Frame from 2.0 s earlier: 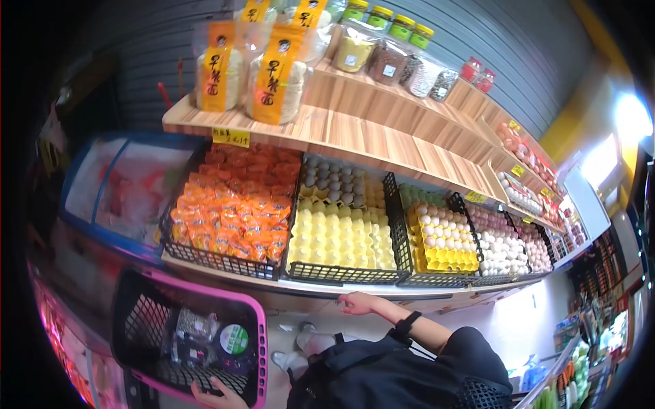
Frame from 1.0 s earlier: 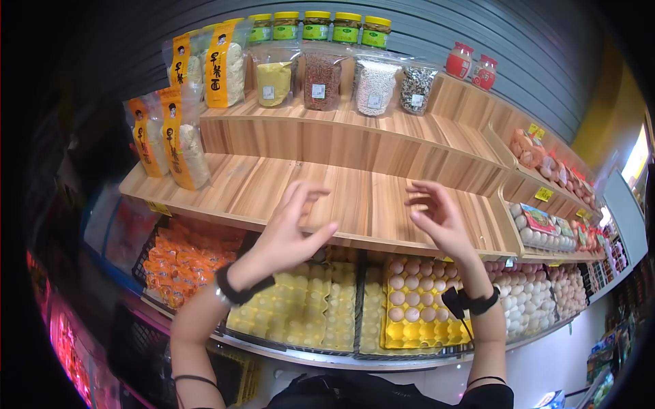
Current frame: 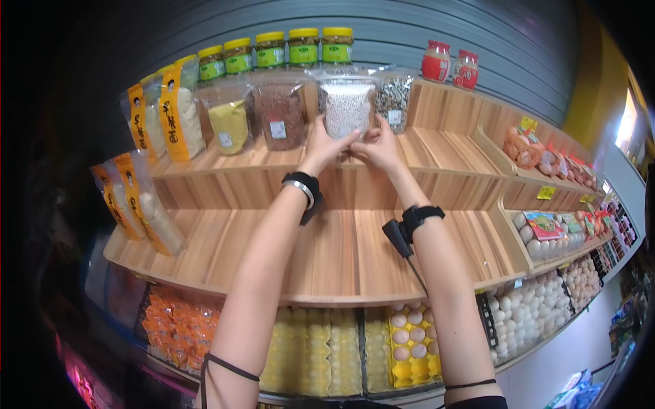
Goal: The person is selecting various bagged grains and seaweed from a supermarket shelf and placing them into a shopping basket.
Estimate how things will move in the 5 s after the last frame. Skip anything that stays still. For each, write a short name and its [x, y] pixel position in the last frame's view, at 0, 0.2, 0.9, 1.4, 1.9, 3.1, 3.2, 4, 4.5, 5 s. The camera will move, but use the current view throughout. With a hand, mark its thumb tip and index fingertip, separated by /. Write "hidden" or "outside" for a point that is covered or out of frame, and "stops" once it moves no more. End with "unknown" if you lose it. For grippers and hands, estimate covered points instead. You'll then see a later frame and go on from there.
clear bag of white sago pearls: [347, 105] [355, 114] [352, 371] [308, 392] outside hidden hidden outside outside outside
left hand: [356, 133]/[326, 116] [366, 141]/[341, 129] [354, 385]/[333, 353] [310, 400]/[296, 383] outside unknown
right hand: [349, 144]/[374, 115] [359, 155]/[376, 131] [362, 370]/[380, 339] [319, 384]/[317, 363] outside unknown

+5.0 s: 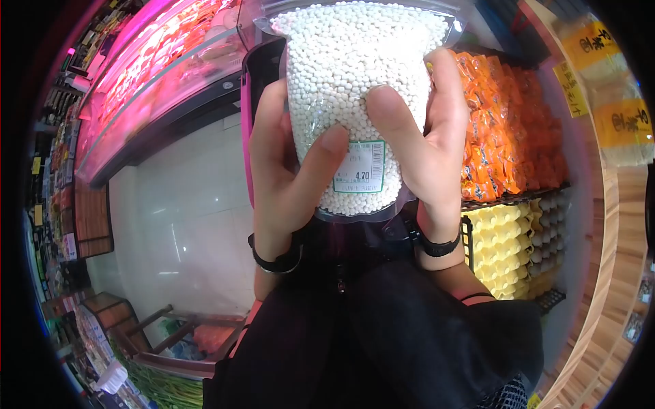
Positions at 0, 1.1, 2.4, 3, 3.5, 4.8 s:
clear bag of white sago pearls: [357, 102] [332, 99] [283, 117] [287, 109] [262, 103] [338, 188]
left hand: [340, 123]/[314, 71] [309, 97]/[317, 87] [276, 151]/[280, 147] [213, 187]/[217, 182] [193, 168]/[197, 163] [438, 267]/[456, 246]
right hand: [367, 95]/[394, 50] [338, 104]/[347, 68] [303, 135]/[308, 128] [296, 112]/[318, 105] [295, 114]/[303, 96] [531, 318]/[541, 307]

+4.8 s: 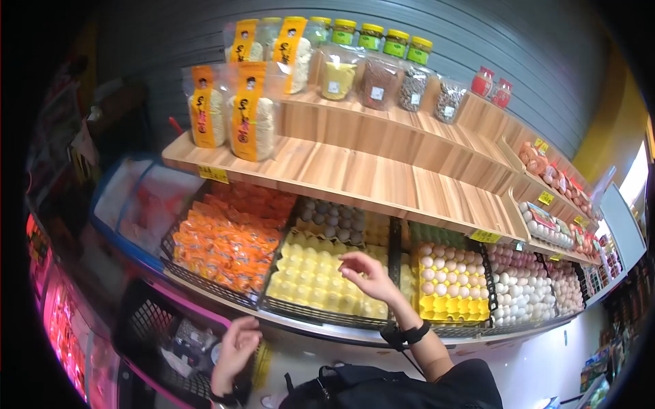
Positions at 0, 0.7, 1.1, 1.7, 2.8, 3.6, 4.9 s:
clear bag of red rice: [379, 82] [379, 82] [379, 82] [382, 81] [383, 82] [456, 122] [265, 204]
left hand: [256, 340]/[250, 323] [359, 126]/[350, 112] [361, 106]/[352, 96] [371, 86]/[363, 72] [377, 95]/[364, 83] [445, 143]/[431, 121] [257, 261]/[238, 226]
right hand: [343, 273]/[340, 261] [422, 194]/[418, 183] [400, 135]/[399, 132] [387, 103]/[398, 93] [379, 98]/[393, 91] [453, 151]/[459, 143] [277, 260]/[292, 232]

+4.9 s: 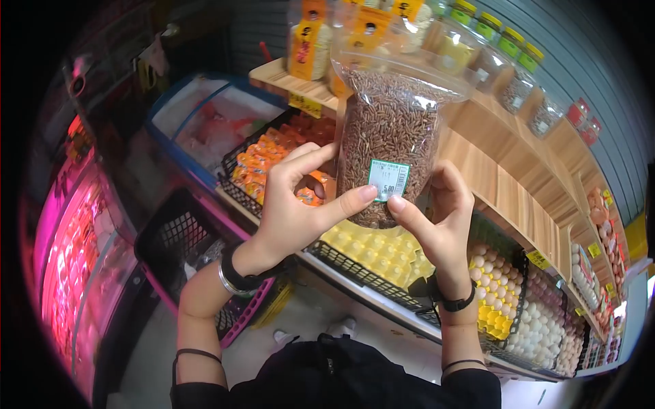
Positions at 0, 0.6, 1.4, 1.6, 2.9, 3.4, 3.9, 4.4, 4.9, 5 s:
clear bag of red rice: [387, 141] [160, 188] [204, 271] [206, 263] [216, 263] [216, 263] hidden hidden hidden hidden
left hand: [369, 193]/[355, 151] [151, 228]/[141, 204] [196, 271]/[199, 274] [197, 274]/[197, 279] [251, 296]/[251, 291] [311, 259]/[309, 248] [444, 164]/[441, 138] [449, 69]/[427, 42] stops
right hand: [390, 200]/[410, 177] [162, 225]/[168, 202] [202, 265]/[207, 264] [206, 262]/[210, 261] [322, 246]/[321, 247] [431, 246]/[422, 242] [504, 203]/[494, 199] [470, 105]/[472, 99] [447, 59]/[460, 62] [448, 61]/[459, 64]

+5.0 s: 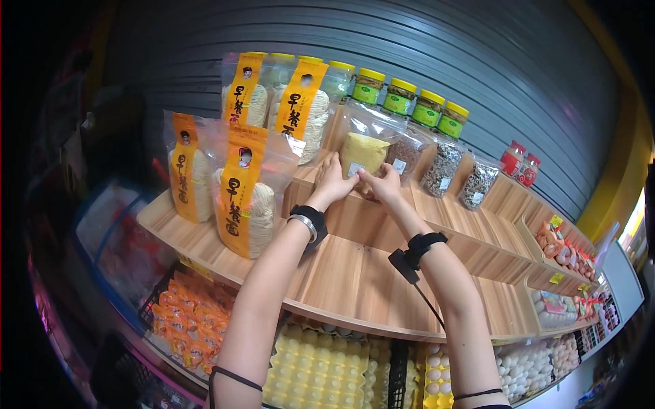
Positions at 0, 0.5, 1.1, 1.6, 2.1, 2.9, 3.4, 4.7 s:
clear bag of yellow millet: [364, 149] [442, 223] [443, 350] outside hidden hidden hidden [153, 405]
left hand: [358, 176]/[335, 153] [441, 269]/[426, 230] [459, 396]/[429, 352] outside unknown
right hand: [360, 168]/[374, 166] [449, 254]/[454, 231] [468, 365]/[451, 344] outside unknown

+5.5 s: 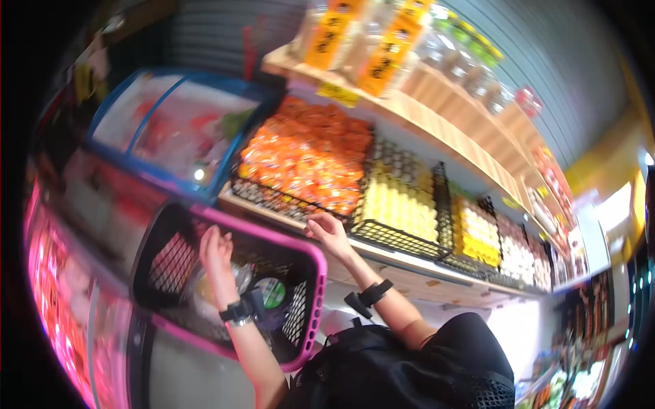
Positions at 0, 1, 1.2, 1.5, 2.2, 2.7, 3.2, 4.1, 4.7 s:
clear bag of black-and-white mixed grains: [498, 98] [498, 98] [498, 98] [498, 98] [498, 98] [497, 99] [515, 113] [497, 219] [383, 340]
left hand: [214, 230]/[213, 226] [499, 251]/[497, 236] [501, 260]/[502, 244] [498, 226]/[500, 219] [520, 131]/[517, 111] [507, 109]/[494, 89] [524, 121]/[515, 109] [503, 236]/[496, 220] [401, 348]/[378, 345]
right hand: [308, 225]/[304, 222] [492, 232]/[487, 222] [504, 233]/[502, 225] [523, 220]/[523, 213] [521, 151]/[521, 146] [503, 115]/[507, 108] [518, 130]/[519, 118] [503, 233]/[497, 218] [399, 336]/[382, 329]

